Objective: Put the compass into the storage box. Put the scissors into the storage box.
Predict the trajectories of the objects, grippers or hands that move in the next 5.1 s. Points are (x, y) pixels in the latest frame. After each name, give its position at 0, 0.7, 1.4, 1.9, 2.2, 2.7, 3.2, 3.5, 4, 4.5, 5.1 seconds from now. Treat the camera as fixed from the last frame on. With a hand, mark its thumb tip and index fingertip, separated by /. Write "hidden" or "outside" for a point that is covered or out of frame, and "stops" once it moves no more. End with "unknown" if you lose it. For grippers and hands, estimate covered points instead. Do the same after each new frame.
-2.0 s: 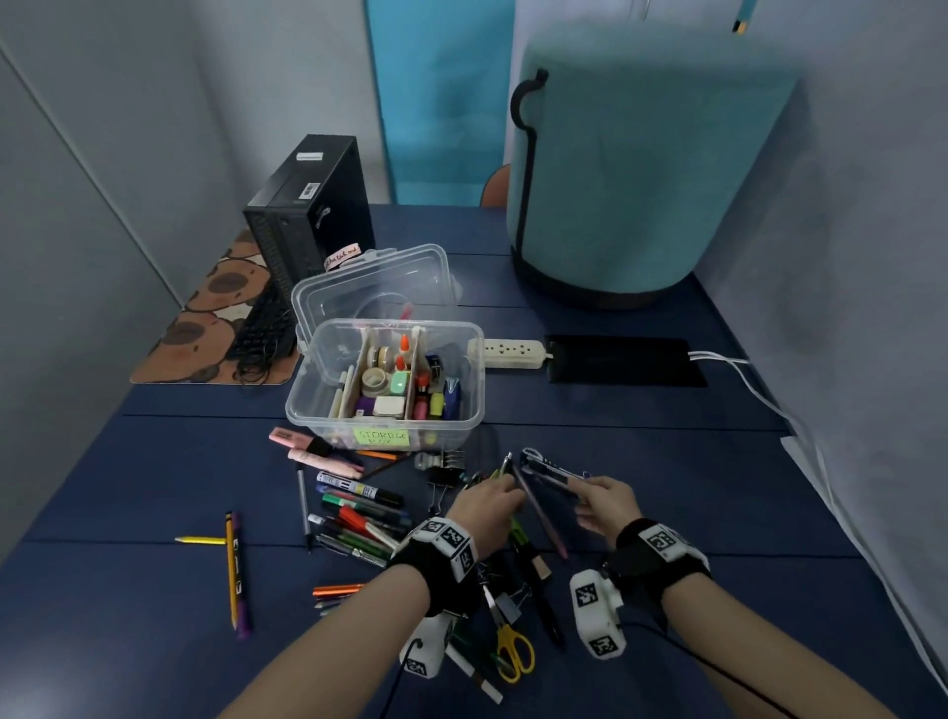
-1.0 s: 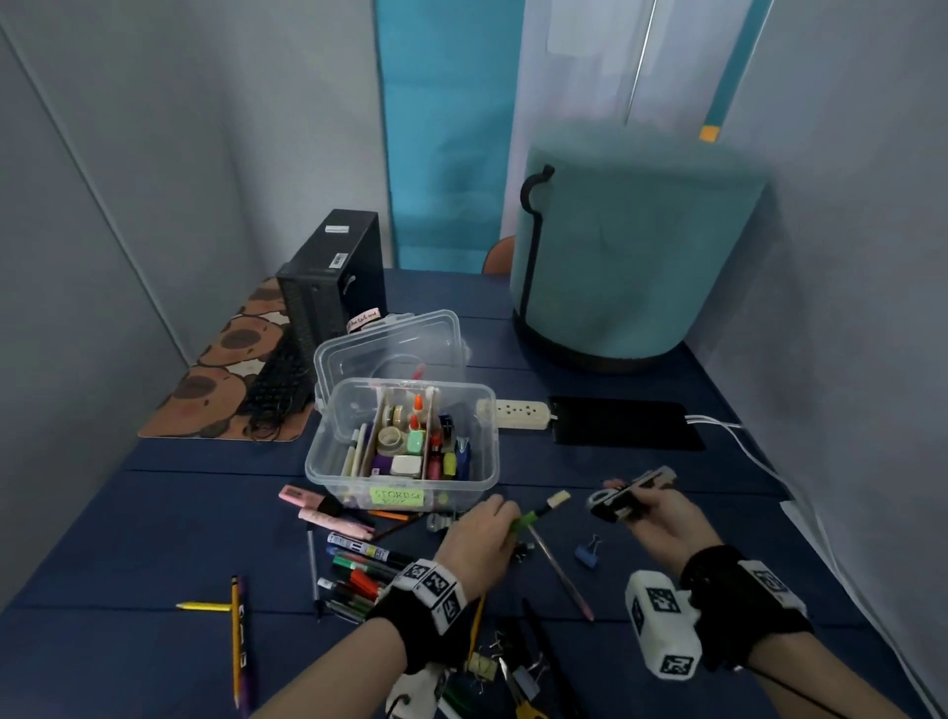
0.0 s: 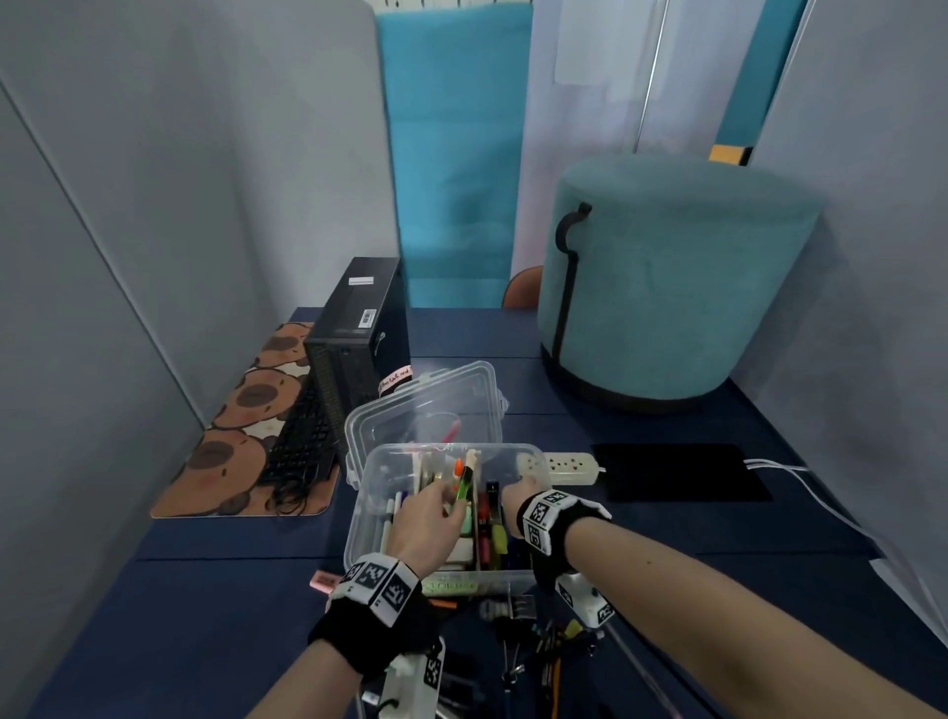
green cutter with white tip: (467, 479) (493, 509) (516, 535) stops
yellow-handled scissors: outside outside outside outside outside outside outside outside (616, 687) (610, 680) (619, 653)
silver binder clip: (507, 608) (507, 608) (507, 608) (507, 608) (507, 608) (507, 608) (507, 608) (507, 608) (519, 608) (515, 578) (508, 536)
left hand: (465, 496)/(461, 505) (521, 505)/(515, 504) (578, 614)/(564, 609) outside outside/(503, 716) outside outside outside (490, 627)/(501, 605) (510, 642)/(498, 623) (501, 535)/(505, 522)
right hand: (511, 508)/(514, 495) (590, 501)/(577, 501) (635, 695)/(639, 701) outside outside outside outside (647, 714)/(650, 710) (604, 660)/(608, 663) (599, 660)/(600, 655) (621, 658)/(608, 636)

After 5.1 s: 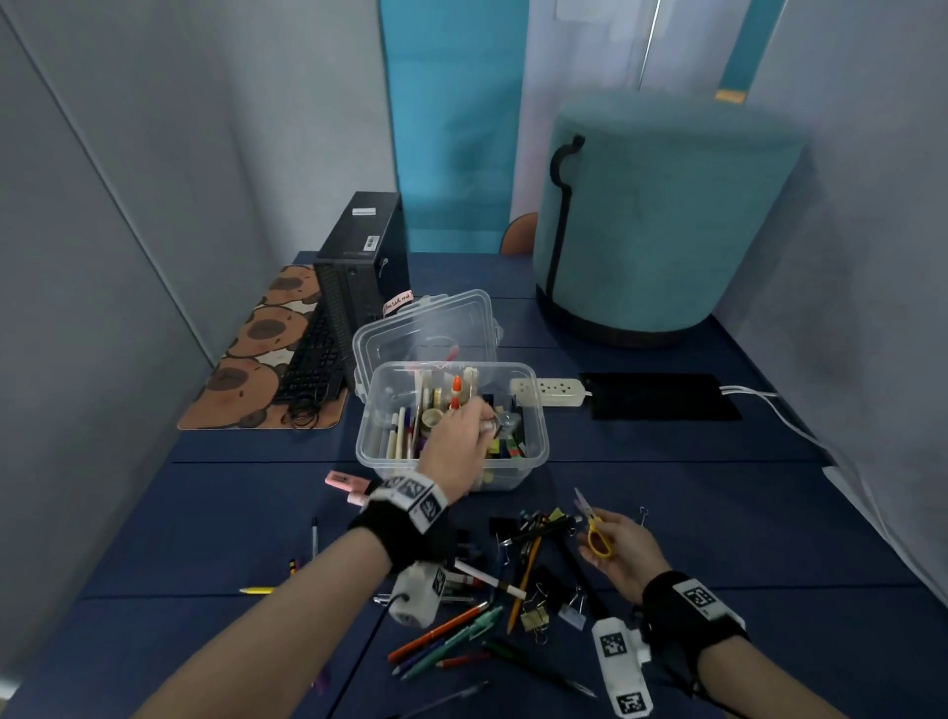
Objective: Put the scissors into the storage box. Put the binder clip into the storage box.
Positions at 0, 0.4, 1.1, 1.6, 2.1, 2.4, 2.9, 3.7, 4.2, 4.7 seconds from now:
yellow-handled scissors: (594, 531) (605, 486) (515, 444) (513, 454) (511, 464) stops
left hand: (493, 421)/(496, 413) (504, 448)/(507, 446) (494, 451)/(494, 447) (490, 440)/(490, 450) (491, 441)/(493, 448) (476, 437)/(487, 421) (361, 560)/(346, 527) (374, 570)/(358, 544) (461, 591)/(468, 567) (485, 576)/(496, 557)
right hand: (594, 531)/(585, 517) (608, 480)/(612, 476) (518, 433)/(502, 444) (504, 442)/(506, 459) (509, 438)/(510, 457) (546, 442)/(538, 444) (569, 578)/(574, 569) (506, 549)/(506, 540) (525, 628)/(526, 596) (523, 625)/(536, 602)

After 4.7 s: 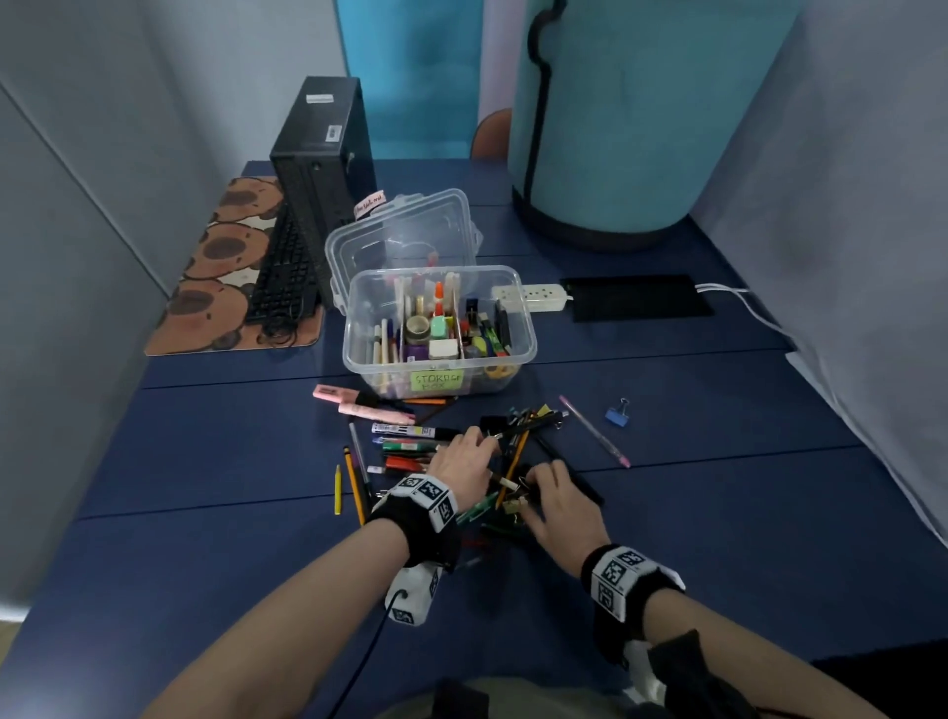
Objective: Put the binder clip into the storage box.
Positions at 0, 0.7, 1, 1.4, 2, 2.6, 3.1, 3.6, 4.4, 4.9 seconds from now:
blue binder clip: (618, 415) (618, 415) (618, 415) (618, 415) (618, 415) (617, 417) (609, 409) (601, 399) (563, 405) (568, 390)
pale gray-blue binder clip: (562, 497) (562, 497) (562, 497) (576, 473) (595, 437) hidden hidden hidden hidden hidden
yellow binder clip: (533, 490) (533, 490) (533, 490) (556, 466) hidden hidden hidden hidden hidden hidden
large black binder clip: (553, 462) (578, 430) (609, 474) (614, 470) (623, 464) hidden hidden (617, 421) (571, 416) (577, 403)
left hand: (481, 466)/(490, 450) (517, 475)/(517, 459) (515, 474)/(522, 461) (545, 463)/(543, 443) (530, 422)/(525, 415) (497, 391)/(500, 400) (501, 421)/(457, 409) (497, 420)/(464, 413) (474, 412)/(461, 416) (478, 414)/(464, 419)
right hand: (520, 503)/(530, 484) (595, 410)/(592, 421) (589, 430)/(599, 442) (563, 494)/(565, 473) (599, 429)/(592, 431) (616, 387)/(629, 402) (601, 415)/(629, 410) (598, 383)/(603, 398) (545, 393)/(546, 401) (558, 434)/(550, 437)

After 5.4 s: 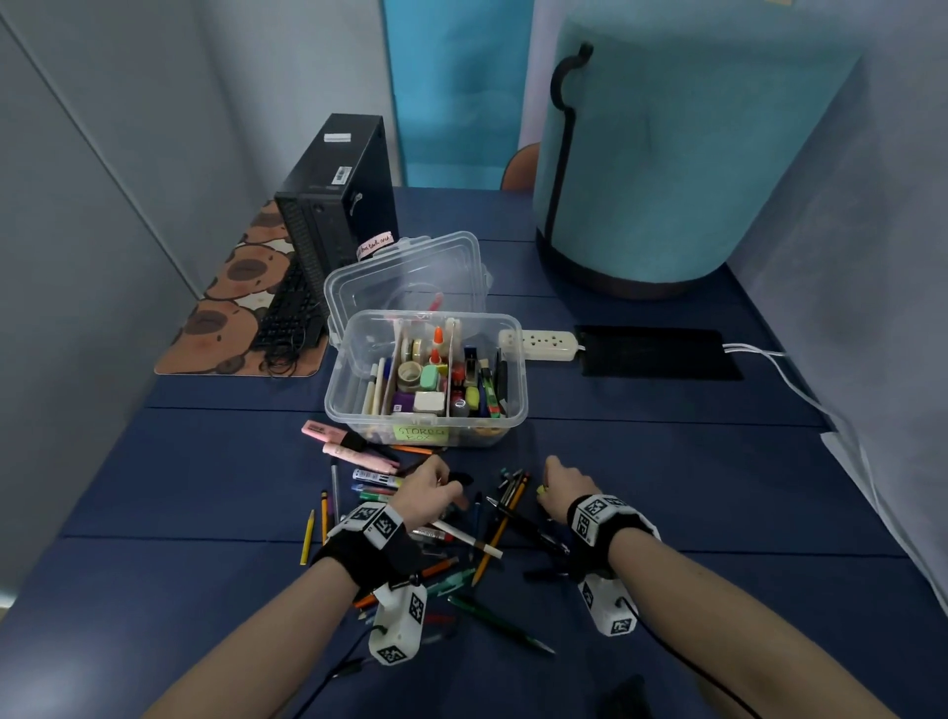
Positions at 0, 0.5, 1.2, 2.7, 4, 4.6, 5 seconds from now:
blue binder clip: (566, 443) (573, 428) (585, 389) hidden hidden hidden hidden
large black binder clip: (574, 459) (582, 445) (588, 405) (573, 383) hidden hidden hidden
small yellow binder clip: (541, 489) (551, 442) (568, 365) hidden hidden hidden hidden
left hand: (461, 494)/(445, 486) (471, 395)/(479, 391) (498, 338)/(495, 339) (462, 335)/(479, 333) (472, 375)/(486, 374) (487, 377)/(490, 383) (491, 369)/(493, 379)
right hand: (540, 490)/(551, 477) (561, 403)/(561, 417) (572, 360)/(566, 366) (565, 346)/(548, 351) (473, 339)/(474, 343) (504, 354)/(499, 366) (513, 349)/(499, 353)

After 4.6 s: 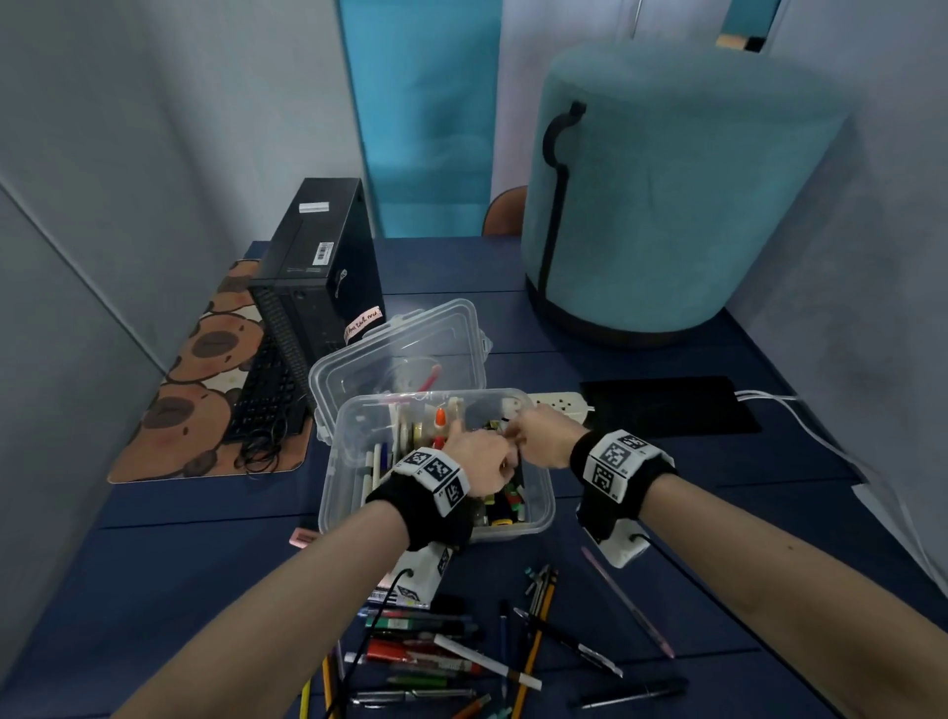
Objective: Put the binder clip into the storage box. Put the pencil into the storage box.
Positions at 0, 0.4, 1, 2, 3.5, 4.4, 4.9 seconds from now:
slim metal compass: hidden hidden hidden (550, 585) hidden (514, 623) (533, 619)
pale pink highlighter: hidden hidden (358, 588) (337, 584) (388, 633) stops
pink highlighter with black cap: (304, 538) (304, 538) (304, 538) (304, 538) (304, 538) (344, 575) (356, 612)
orange pencil: (536, 640) (536, 640) (536, 640) (540, 668) outside stops
long yellow-orange pencil: hidden (331, 710) hidden hidden outside outside outside
left hand: (502, 467)/(504, 471) (507, 459)/(508, 466) (486, 641)/(492, 629) (423, 601)/(407, 558) outside/(316, 685) (318, 584)/(334, 559) (354, 611)/(351, 583)
right hand: (520, 440)/(514, 452) (531, 435)/(513, 437) (558, 603)/(529, 576) (585, 590)/(586, 585) (494, 708)/outside (543, 627)/(534, 636) (547, 639)/(553, 621)

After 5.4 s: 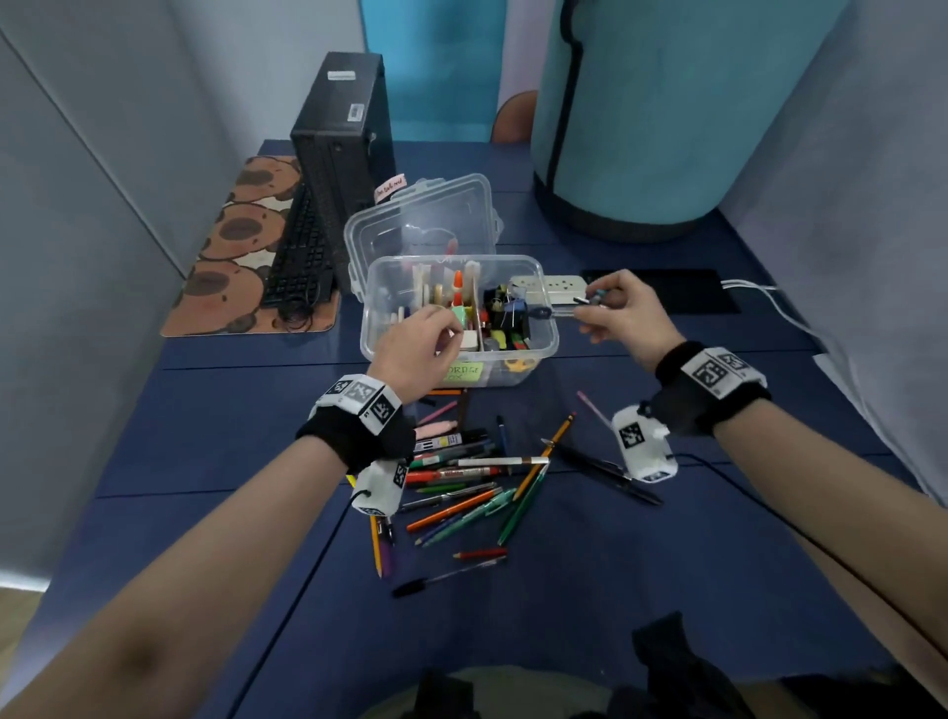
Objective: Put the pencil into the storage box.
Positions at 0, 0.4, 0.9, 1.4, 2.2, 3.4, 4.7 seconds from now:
slim metal compass: (570, 305) (543, 280) hidden hidden hidden hidden hidden
pale pink highlighter: (436, 430) (436, 430) (436, 430) (436, 430) (433, 426) (390, 417) (398, 415)
white-labeled black marker: (449, 440) (449, 440) (449, 440) (449, 440) (449, 440) hidden (408, 428)
left hand: (458, 335)/(459, 337) (447, 356)/(448, 349) (448, 356)/(448, 350) (398, 382)/(389, 388) (404, 434)/(413, 409) (398, 435)/(380, 441) (418, 441)/(401, 426)
right hand: (575, 311)/(592, 297) (539, 281)/(552, 260) (524, 295)/(519, 272) (476, 370)/(483, 368) (531, 451)/(531, 457) (521, 468)/(515, 460) (547, 447)/(523, 427)

